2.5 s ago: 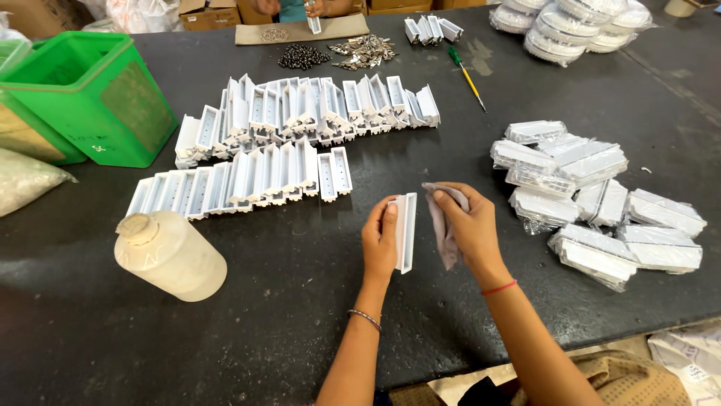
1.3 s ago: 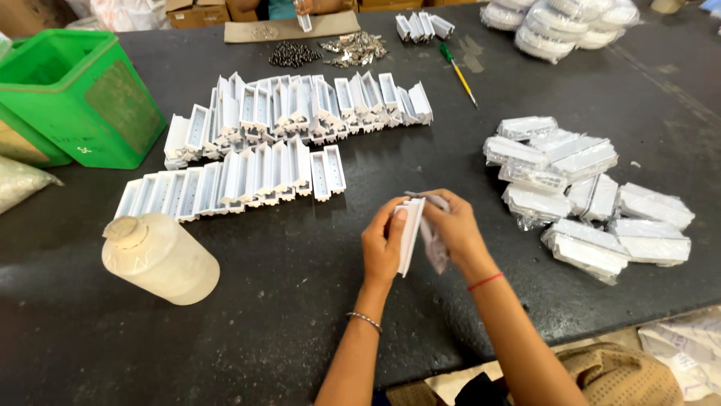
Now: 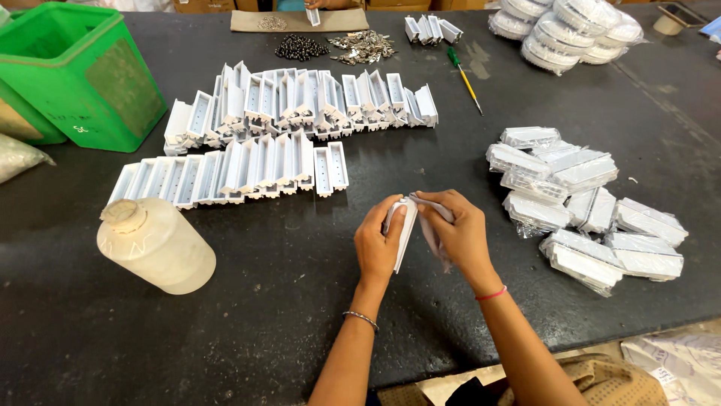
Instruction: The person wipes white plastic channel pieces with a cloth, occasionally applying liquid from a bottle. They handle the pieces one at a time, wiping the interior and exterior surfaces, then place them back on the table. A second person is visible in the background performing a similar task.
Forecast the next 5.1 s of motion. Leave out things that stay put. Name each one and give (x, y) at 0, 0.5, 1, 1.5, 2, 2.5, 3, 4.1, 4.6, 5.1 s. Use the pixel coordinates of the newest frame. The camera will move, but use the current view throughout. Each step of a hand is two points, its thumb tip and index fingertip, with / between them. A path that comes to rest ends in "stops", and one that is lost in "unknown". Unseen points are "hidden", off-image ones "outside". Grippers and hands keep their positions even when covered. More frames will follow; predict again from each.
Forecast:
grey wiping cloth: (435, 231) (448, 236) (433, 233) (419, 299) (424, 206) (384, 196) (430, 233) (428, 214) (406, 216) (398, 277)
white plastic channel piece: (402, 233) (408, 234) (399, 232) (371, 219) (390, 233) (394, 237) (397, 241) (391, 234) (394, 235) (375, 226)
left hand: (401, 208)/(396, 198) (400, 206)/(406, 197) (389, 204)/(396, 196) (348, 199)/(362, 191) (373, 209)/(382, 203) (427, 202)/(427, 200) (386, 212)/(389, 206) (378, 205)/(391, 200) (379, 207)/(391, 204) (354, 205)/(365, 200)
right hand: (422, 205)/(420, 194) (434, 202)/(427, 200) (416, 198)/(411, 198) (398, 267)/(393, 263) (415, 201)/(412, 186) (380, 202)/(379, 196) (417, 207)/(413, 196) (437, 228)/(423, 212) (416, 227)/(404, 212) (389, 275)/(388, 261)

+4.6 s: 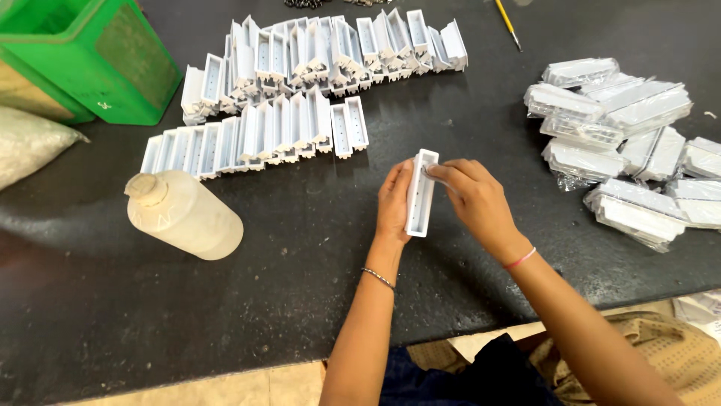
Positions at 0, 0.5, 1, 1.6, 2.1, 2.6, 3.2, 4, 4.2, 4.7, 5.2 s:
grey wiping cloth: (434, 173) (426, 236) (448, 210) (432, 151) (447, 160) (449, 165) (488, 220) (483, 229) stops
white plastic channel piece: (421, 193) (401, 185) (411, 187) (422, 194) (428, 198) (428, 202) (415, 197) (395, 190) (391, 193) (387, 194) (394, 198)
left hand: (405, 164)/(418, 160) (378, 164)/(390, 158) (389, 162)/(404, 155) (406, 163)/(421, 157) (418, 166)/(434, 162) (421, 171)/(435, 169) (406, 169)/(421, 171) (388, 167)/(402, 169) (387, 170)/(386, 168) (379, 175)/(373, 174) (387, 184)/(369, 172)
right hand: (444, 184)/(432, 168) (417, 234)/(416, 220) (441, 184)/(438, 174) (452, 163)/(434, 151) (468, 172)/(447, 159) (471, 177)/(452, 166) (479, 197)/(474, 188) (478, 206)/(476, 198) stops

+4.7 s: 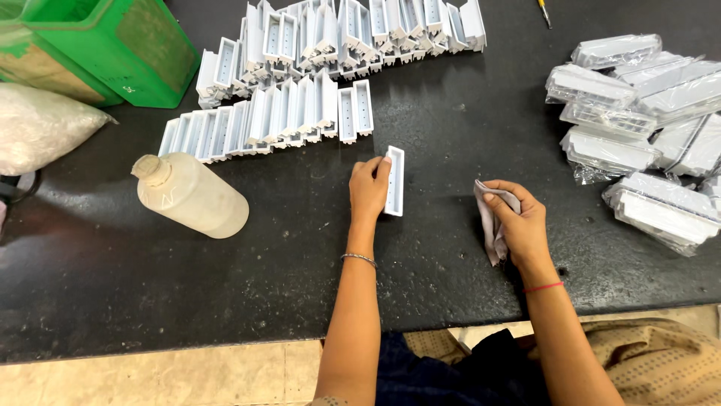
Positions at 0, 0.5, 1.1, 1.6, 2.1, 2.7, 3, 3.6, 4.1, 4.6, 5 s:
grey wiping cloth: (491, 220) (488, 217) (486, 217) (488, 218) (491, 213) (497, 171) (491, 150) stops
white plastic channel piece: (394, 180) (399, 185) (380, 177) (363, 121) (328, 92) (344, 95) (347, 107) stops
left hand: (387, 161)/(382, 160) (392, 170)/(375, 158) (382, 189)/(361, 175) (373, 142)/(353, 132) (351, 97)/(341, 89) (377, 112)/(363, 95) (421, 107)/(418, 79) (495, 43)/(477, 13) (475, 39)/(461, 9) (473, 43)/(466, 11) (481, 52)/(471, 18)
right hand: (487, 195)/(487, 186) (485, 193)/(484, 184) (483, 194)/(481, 185) (483, 192)/(482, 182) (488, 187)/(487, 177) (497, 145)/(498, 135) (495, 126)/(497, 119) (490, 127)/(489, 120) (491, 127)/(489, 121) stops

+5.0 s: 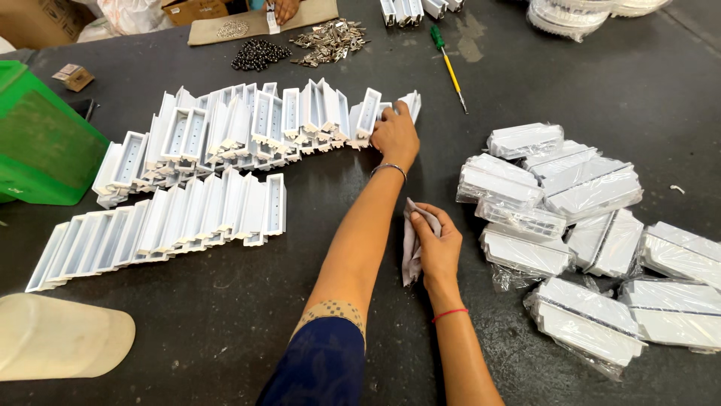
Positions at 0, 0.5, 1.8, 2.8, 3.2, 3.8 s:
grey wiping cloth: (413, 240) (415, 239) (429, 231) (428, 233) (428, 234) (422, 236)
white plastic channel piece: hidden (384, 115) (309, 300) (296, 320) stops
white plastic channel piece: hidden hidden (353, 298) (319, 318) stops
white plastic channel piece: hidden hidden (373, 276) (368, 275) (356, 285) (349, 306)
white plastic channel piece: (410, 109) (373, 121) stops
left hand: (407, 132)/(393, 102) (403, 131)/(396, 114) (348, 303)/(328, 289) (344, 292)/(330, 263) (347, 275)/(347, 249) (377, 156)/(364, 132)
right hand: (416, 215)/(415, 207) (419, 214)/(419, 204) (436, 209)/(438, 200) (433, 210)/(435, 202) (432, 210)/(433, 201) (426, 211)/(429, 202)

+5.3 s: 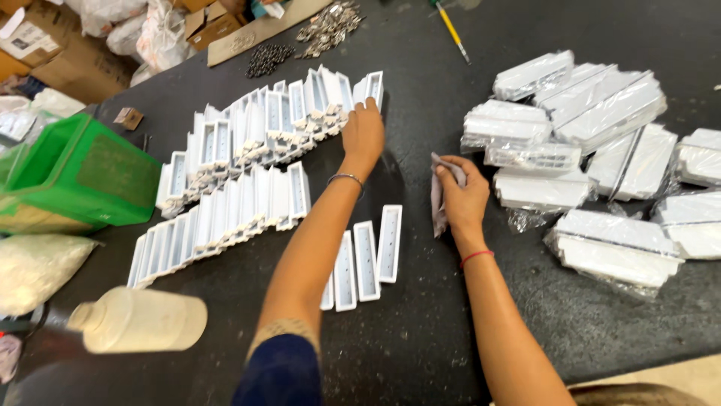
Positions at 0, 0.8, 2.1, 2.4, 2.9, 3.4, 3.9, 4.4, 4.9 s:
grey wiping cloth: (439, 194) (440, 193) (442, 193) (446, 186) (468, 175) (504, 165) (480, 169) (354, 246) (316, 253)
white plastic channel piece: (327, 284) (327, 284) (327, 284) (327, 284) (327, 284) (327, 284) (329, 265) (286, 262) (285, 264)
white plastic channel piece: (360, 95) (407, 113) (399, 121) (405, 112) (416, 132) (431, 238) (423, 255) stops
white plastic channel piece: (375, 90) (423, 118) (423, 118) (423, 117) (432, 128) (448, 236) (444, 240) stops
left hand: (379, 116)/(372, 109) (414, 120)/(403, 116) (393, 113)/(387, 113) (420, 119)/(407, 107) (432, 142)/(426, 132) (452, 249)/(431, 219) (339, 250)/(333, 255) (285, 227)/(304, 219) (291, 231)/(309, 214)
right hand: (439, 168)/(443, 160) (441, 167)/(444, 160) (442, 166)/(443, 160) (450, 160)/(453, 151) (479, 148)/(483, 139) (518, 140)/(522, 132) (484, 141)/(488, 133) (346, 229)/(343, 219) (314, 250)/(297, 242)

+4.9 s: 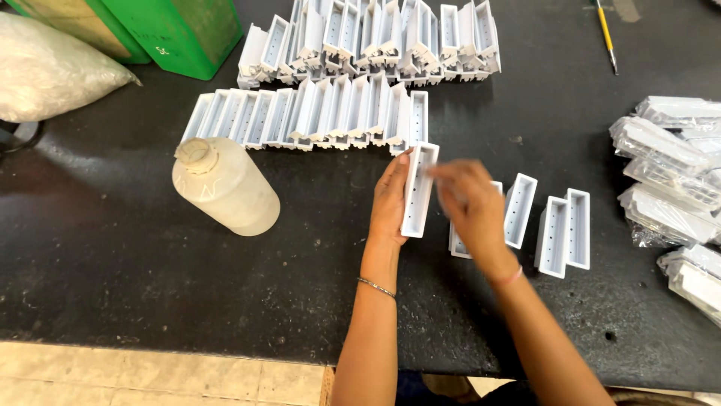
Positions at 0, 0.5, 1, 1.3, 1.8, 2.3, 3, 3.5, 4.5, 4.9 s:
grey wiping cloth: (448, 192) (451, 198) (482, 211) (452, 174) (422, 222) (410, 243) (477, 177) (455, 175) (417, 231) (475, 169)
white plastic channel piece: (419, 189) (425, 195) (430, 193) (430, 198) (432, 196) (430, 194) (425, 200) (426, 202) (398, 181) (451, 127)
left hand: (401, 159)/(418, 150) (407, 164)/(426, 154) (412, 161)/(428, 149) (418, 162)/(432, 154) (417, 163)/(429, 155) (414, 166)/(425, 158) (416, 167)/(435, 161) (416, 168)/(432, 161) (377, 165)/(394, 160) (395, 162)/(397, 156)
right hand: (443, 188)/(433, 173) (448, 194)/(436, 180) (476, 199)/(465, 181) (447, 166)/(444, 145) (435, 229)/(421, 217) (432, 256)/(411, 243) (499, 193)/(478, 180) (472, 180)/(451, 174) (417, 233)/(410, 212) (464, 167)/(467, 153)

